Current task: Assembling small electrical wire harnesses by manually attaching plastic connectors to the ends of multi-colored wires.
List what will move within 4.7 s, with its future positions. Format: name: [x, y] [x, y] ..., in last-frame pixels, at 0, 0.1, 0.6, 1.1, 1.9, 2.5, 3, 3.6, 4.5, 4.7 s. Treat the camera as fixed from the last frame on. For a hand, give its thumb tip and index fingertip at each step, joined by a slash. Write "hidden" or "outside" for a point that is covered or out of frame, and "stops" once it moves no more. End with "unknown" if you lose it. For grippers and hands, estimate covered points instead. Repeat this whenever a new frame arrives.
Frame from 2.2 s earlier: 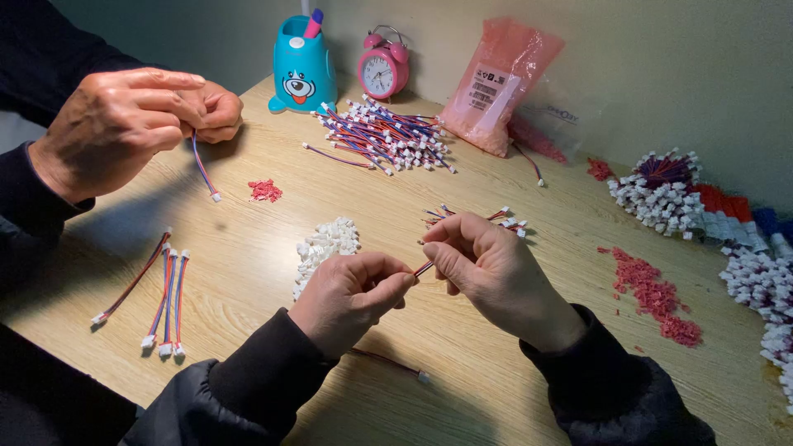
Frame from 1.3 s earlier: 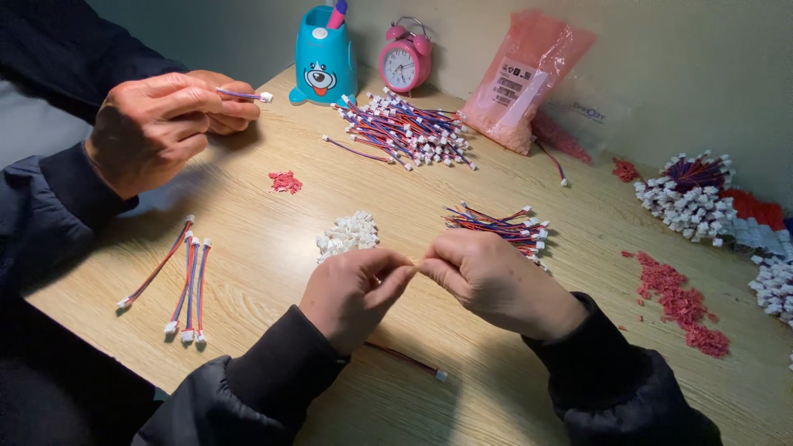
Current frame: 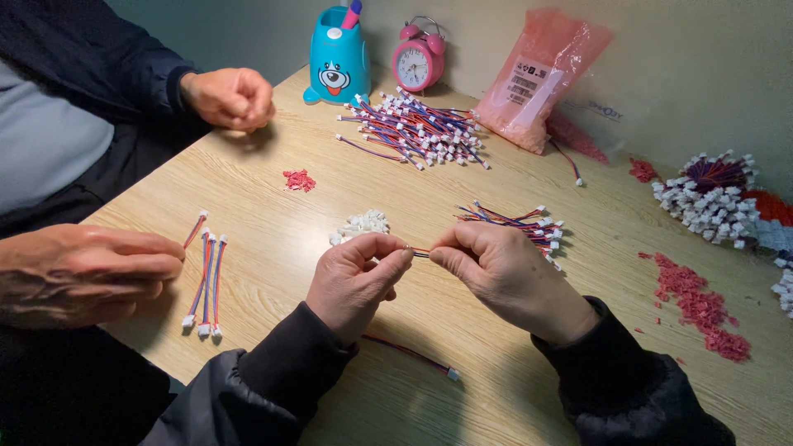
red, blue and black wire harness: [420, 253] [420, 250] [418, 272] [432, 261] [432, 260] [426, 263] stops
left hand: [408, 254]/[408, 253] [405, 249]/[405, 245] [410, 263]/[411, 263] [384, 281]/[384, 263] [385, 252]/[380, 250] [398, 249]/[408, 244] [413, 260]/[415, 259] [410, 256]/[414, 256] [403, 251]/[409, 254] [403, 250]/[411, 251]
right hand: [434, 251]/[433, 262] [432, 249]/[433, 257] [420, 267]/[425, 269] [436, 253]/[432, 257] [437, 255]/[433, 258] [431, 261]/[432, 264] stops

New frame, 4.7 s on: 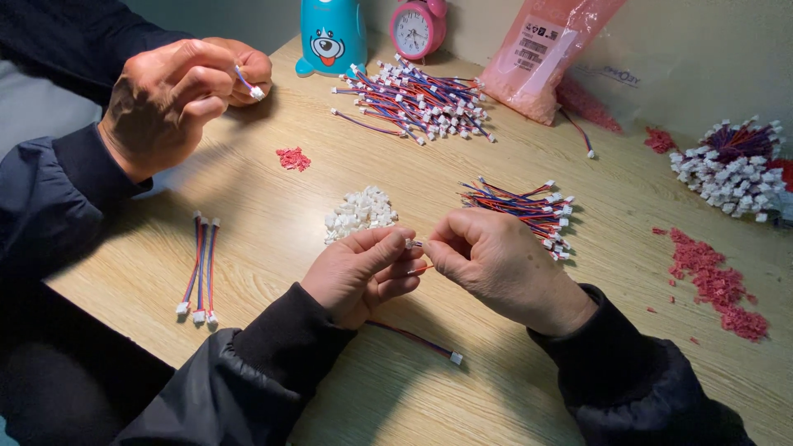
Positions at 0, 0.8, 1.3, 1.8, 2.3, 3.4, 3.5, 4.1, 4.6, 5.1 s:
red, blue and black wire harness: [423, 250] [423, 252] [420, 259] [436, 251] [425, 247] [428, 295] [426, 307] [415, 330] [395, 334] [395, 334]
red, blue and black wire harness: hidden hidden hidden hidden hidden hidden hidden hidden [485, 239] [459, 236]
left hand: [404, 232]/[413, 233] [408, 237]/[414, 238] [412, 245]/[415, 240] [397, 235]/[408, 236] [401, 236]/[410, 240] [384, 278]/[387, 266] [379, 299]/[384, 292] [392, 317]/[401, 318] [470, 290]/[487, 225] [428, 234]/[436, 229]
right hand: [429, 249]/[435, 255] [429, 248]/[445, 258] [422, 254]/[438, 261] [412, 268]/[411, 262] [432, 251]/[437, 255] [531, 175]/[529, 174] [539, 180]/[534, 180] [525, 256]/[536, 262] [496, 252]/[507, 252] [496, 215]/[479, 223]

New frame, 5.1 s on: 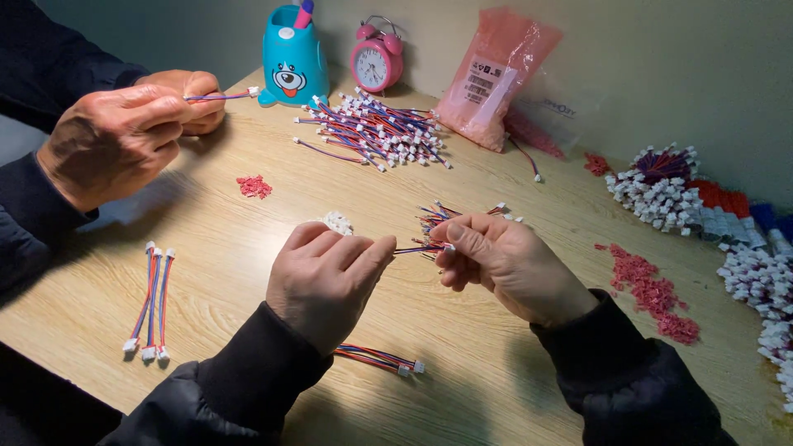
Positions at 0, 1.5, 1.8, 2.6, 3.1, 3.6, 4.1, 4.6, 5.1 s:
red, blue and black wire harness: [416, 249] [399, 252] [395, 263] [387, 261] [381, 265] [384, 278] stops
left hand: [386, 248]/[393, 243] [360, 257]/[357, 273] [368, 264]/[366, 281] [375, 265]/[379, 268] [365, 270]/[365, 276] [311, 266]/[310, 253] [335, 290]/[334, 292] [346, 267]/[345, 258] [369, 279]/[367, 267]
right hand: [450, 229]/[436, 237] [454, 245]/[448, 239] [413, 260]/[411, 240] [397, 263]/[405, 279] [393, 264]/[383, 250] [387, 274]/[392, 285] [392, 275]/[397, 289] stops

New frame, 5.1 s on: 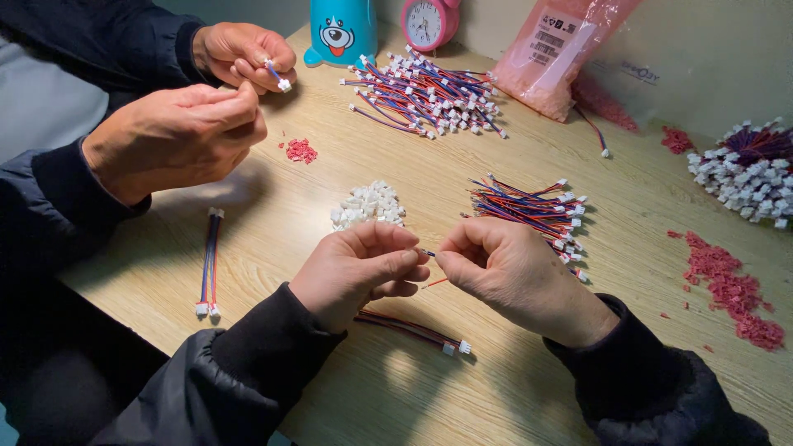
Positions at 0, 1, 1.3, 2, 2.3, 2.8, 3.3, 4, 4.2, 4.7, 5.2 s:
red, blue and black wire harness: [435, 264] [432, 261] [431, 263] [431, 266] [429, 264] [429, 269] [426, 265] [429, 250] [429, 251] [425, 256] [419, 311]
left hand: [414, 259]/[412, 246] [406, 256]/[412, 240] [408, 259]/[411, 245] [413, 263]/[417, 254] [413, 259]/[417, 251] [417, 266]/[423, 256] [418, 261]/[420, 249] [406, 250]/[410, 241] [408, 252]/[412, 243] [414, 257]/[416, 245] [367, 299]/[376, 296]
right hand: [442, 260]/[445, 270] [441, 257]/[446, 273] [442, 259]/[449, 274] [446, 263]/[448, 273] [435, 263]/[439, 277] [440, 266]/[439, 279] [425, 264]/[430, 268] [428, 256]/[434, 262] [432, 255]/[439, 263] [424, 257]/[432, 267] [560, 267]/[558, 265]

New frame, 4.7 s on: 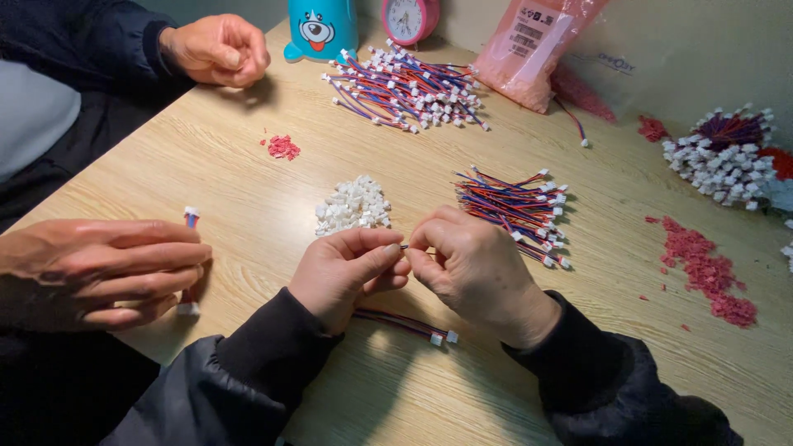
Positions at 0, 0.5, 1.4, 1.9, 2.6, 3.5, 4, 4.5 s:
red, blue and black wire harness: [410, 249] [404, 304] [416, 322] stops
red, blue and black wire harness: hidden hidden [482, 239] [470, 269] [431, 247] [410, 235] [401, 246] [411, 246]
left hand: [399, 250]/[400, 238] [354, 294]/[362, 290] [435, 274]/[433, 227] [459, 277]/[460, 284] [409, 247]/[407, 264] [395, 239]/[398, 239] [387, 240]/[393, 244] [359, 263]/[363, 255]
right hand: [408, 250]/[417, 259] [542, 254]/[540, 252] [540, 252]/[542, 244] [475, 278]/[479, 263] [430, 255]/[432, 234] [428, 243]/[427, 251] [406, 250]/[406, 255] [417, 247]/[417, 248]

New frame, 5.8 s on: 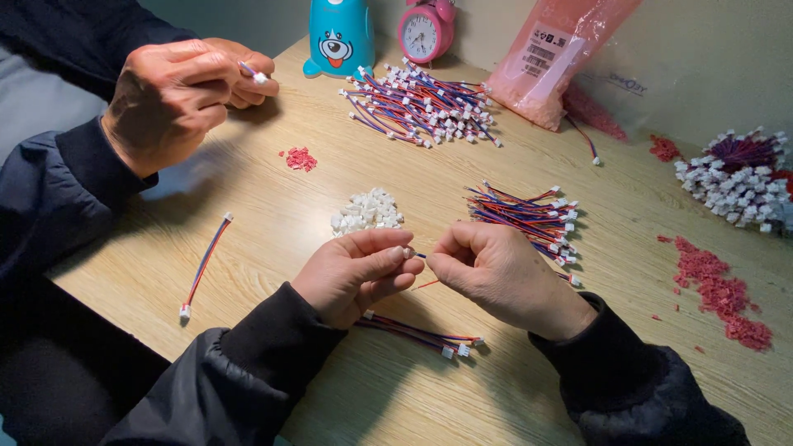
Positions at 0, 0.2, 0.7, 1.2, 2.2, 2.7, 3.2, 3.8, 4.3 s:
red, blue and black wire harness: [426, 264] [426, 265] [427, 265] [425, 268] [425, 252] [424, 251] [423, 251] [413, 255] [413, 314]
left hand: [400, 254]/[408, 240] [402, 257]/[409, 240] [407, 256]/[411, 236] [409, 260]/[410, 236] [400, 252]/[403, 231] [399, 251]/[402, 231] [397, 251]/[401, 230] [394, 258]/[399, 237] [366, 302]/[382, 290]
right hand: [430, 264]/[435, 267] [431, 265]/[433, 269] [433, 266]/[438, 271] [427, 266]/[436, 274] [423, 257]/[431, 260] [424, 254]/[432, 258] [424, 252]/[435, 263] [413, 260]/[422, 263] [570, 285]/[573, 273]

